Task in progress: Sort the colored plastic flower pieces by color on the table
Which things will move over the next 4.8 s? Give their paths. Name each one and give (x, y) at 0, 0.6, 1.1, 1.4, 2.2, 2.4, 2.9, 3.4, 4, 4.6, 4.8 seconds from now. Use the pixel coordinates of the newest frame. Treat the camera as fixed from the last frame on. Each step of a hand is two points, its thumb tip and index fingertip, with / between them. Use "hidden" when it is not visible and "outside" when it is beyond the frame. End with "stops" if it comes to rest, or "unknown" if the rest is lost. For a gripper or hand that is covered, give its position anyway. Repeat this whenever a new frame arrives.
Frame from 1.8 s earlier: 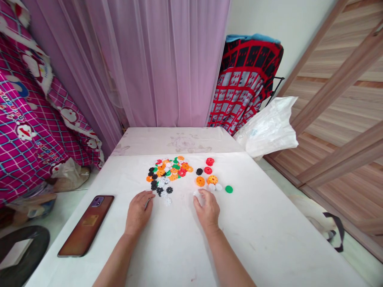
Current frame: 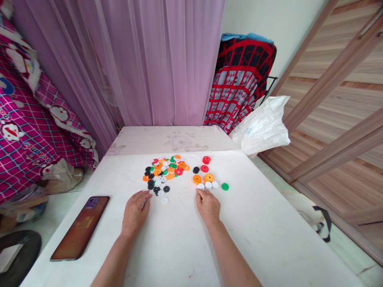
small white flower piece: (161, 193) (161, 193) (161, 193) (161, 193) (161, 193) (161, 194) (178, 191) (186, 187) (185, 192) hidden hidden
left hand: (148, 198)/(152, 196) (149, 198)/(152, 196) (148, 199)/(153, 196) (148, 199)/(153, 197) (149, 199)/(153, 197) (148, 199)/(153, 197) (149, 199)/(153, 197) (149, 199)/(153, 197) (149, 199)/(153, 197) (156, 202)/(160, 193) (155, 201)/(159, 193)
right hand: (199, 193)/(196, 191) (190, 201)/(185, 201) (166, 203)/(167, 197) (172, 198)/(173, 195) (174, 197)/(172, 193) (161, 199)/(162, 190) (177, 193)/(179, 188) (186, 189)/(187, 184) (187, 194)/(185, 189) (168, 193)/(168, 188) (166, 191)/(167, 189)

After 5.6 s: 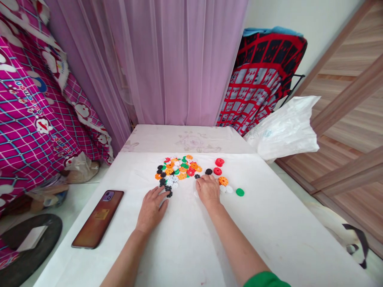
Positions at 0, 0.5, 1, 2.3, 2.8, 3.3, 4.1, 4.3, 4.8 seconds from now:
black flower piece: (169, 194) (169, 194) (169, 194) (170, 194) (196, 177) (197, 178) (197, 178) (197, 178) hidden
black flower piece: (168, 188) (168, 188) (168, 188) (168, 188) (168, 188) (168, 188) (168, 188) (169, 189) (197, 177)
left hand: (165, 200)/(169, 193) (165, 200)/(169, 193) (165, 200)/(167, 190) (160, 196)/(165, 193) (160, 197)/(165, 193) (159, 196)/(164, 193) (154, 194)/(159, 189) stops
right hand: (198, 181)/(197, 183) (194, 182)/(195, 180) (196, 181)/(195, 180) (169, 198)/(173, 194) (197, 180)/(199, 178) (198, 179)/(201, 177) (168, 190)/(171, 187) (169, 191)/(172, 187) (197, 178)/(199, 177)

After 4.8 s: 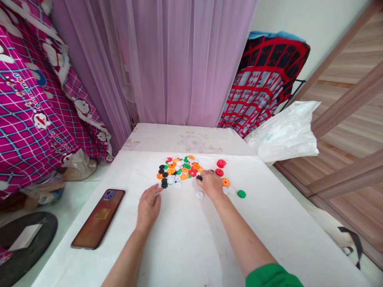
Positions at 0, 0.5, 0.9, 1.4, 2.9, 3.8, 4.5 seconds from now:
small white flower piece: hidden hidden (178, 183) (178, 183) (199, 175) (199, 178) (198, 180)
right hand: (199, 179)/(201, 177) (201, 178)/(202, 176) (195, 191)/(193, 193) (197, 201)/(192, 201) (200, 179)/(201, 174) (200, 180)/(201, 177) (198, 179)/(197, 175)

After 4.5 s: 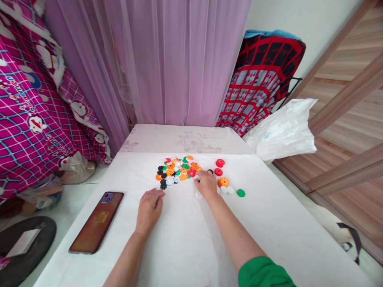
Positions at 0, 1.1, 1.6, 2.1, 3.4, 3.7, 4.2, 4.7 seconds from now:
small white flower piece: (197, 180) (199, 194) (198, 193) (198, 194) (198, 194) (198, 194) hidden hidden
small white flower piece: hidden hidden hidden hidden (181, 191) (213, 195) (199, 191) (198, 193)
left hand: (160, 197)/(164, 195) (160, 197)/(165, 195) (160, 197)/(165, 194) (170, 186)/(167, 180) (154, 193)/(157, 187) stops
right hand: (197, 179)/(196, 175) (203, 199)/(200, 193) (202, 196)/(199, 193) (203, 197)/(199, 196) (183, 195)/(182, 187) (207, 194)/(209, 187) (200, 194)/(199, 186) (198, 197)/(194, 192)

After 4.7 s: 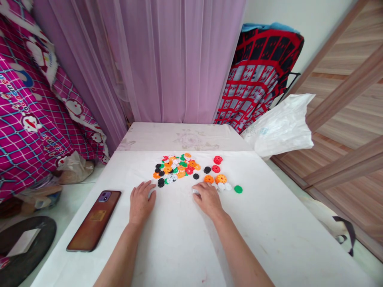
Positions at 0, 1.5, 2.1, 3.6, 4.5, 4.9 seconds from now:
small white flower piece: hidden (169, 181) (169, 181) (172, 182) (197, 191) (197, 191)
right hand: (196, 194)/(192, 190) (202, 189)/(198, 181) (208, 196)/(203, 194) (173, 185)/(172, 177) (199, 191)/(197, 184) (183, 177)/(180, 171)

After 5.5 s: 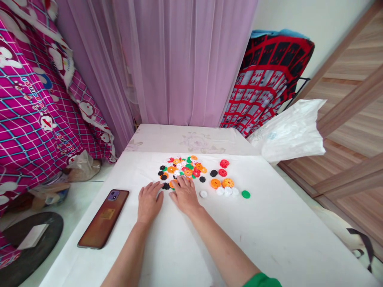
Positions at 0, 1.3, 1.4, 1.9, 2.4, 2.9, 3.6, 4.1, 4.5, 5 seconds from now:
orange flower piece: hidden (200, 184) (217, 183) (216, 182) (216, 183) (216, 183) hidden hidden hidden hidden
orange flower piece: (173, 184) (176, 190) (176, 190) (176, 190) (176, 190) (176, 189) (217, 182) stops
left hand: (160, 192)/(164, 184) (161, 195)/(164, 189) (161, 195)/(164, 190) (162, 197)/(164, 191) stops
right hand: (171, 193)/(171, 182) (199, 188)/(202, 181) (211, 183)/(215, 176) (216, 183)/(218, 175) (194, 189)/(192, 188) (175, 193)/(176, 185) (217, 182)/(217, 178) (216, 190)/(213, 191) (213, 201)/(208, 199) (193, 184)/(194, 182)

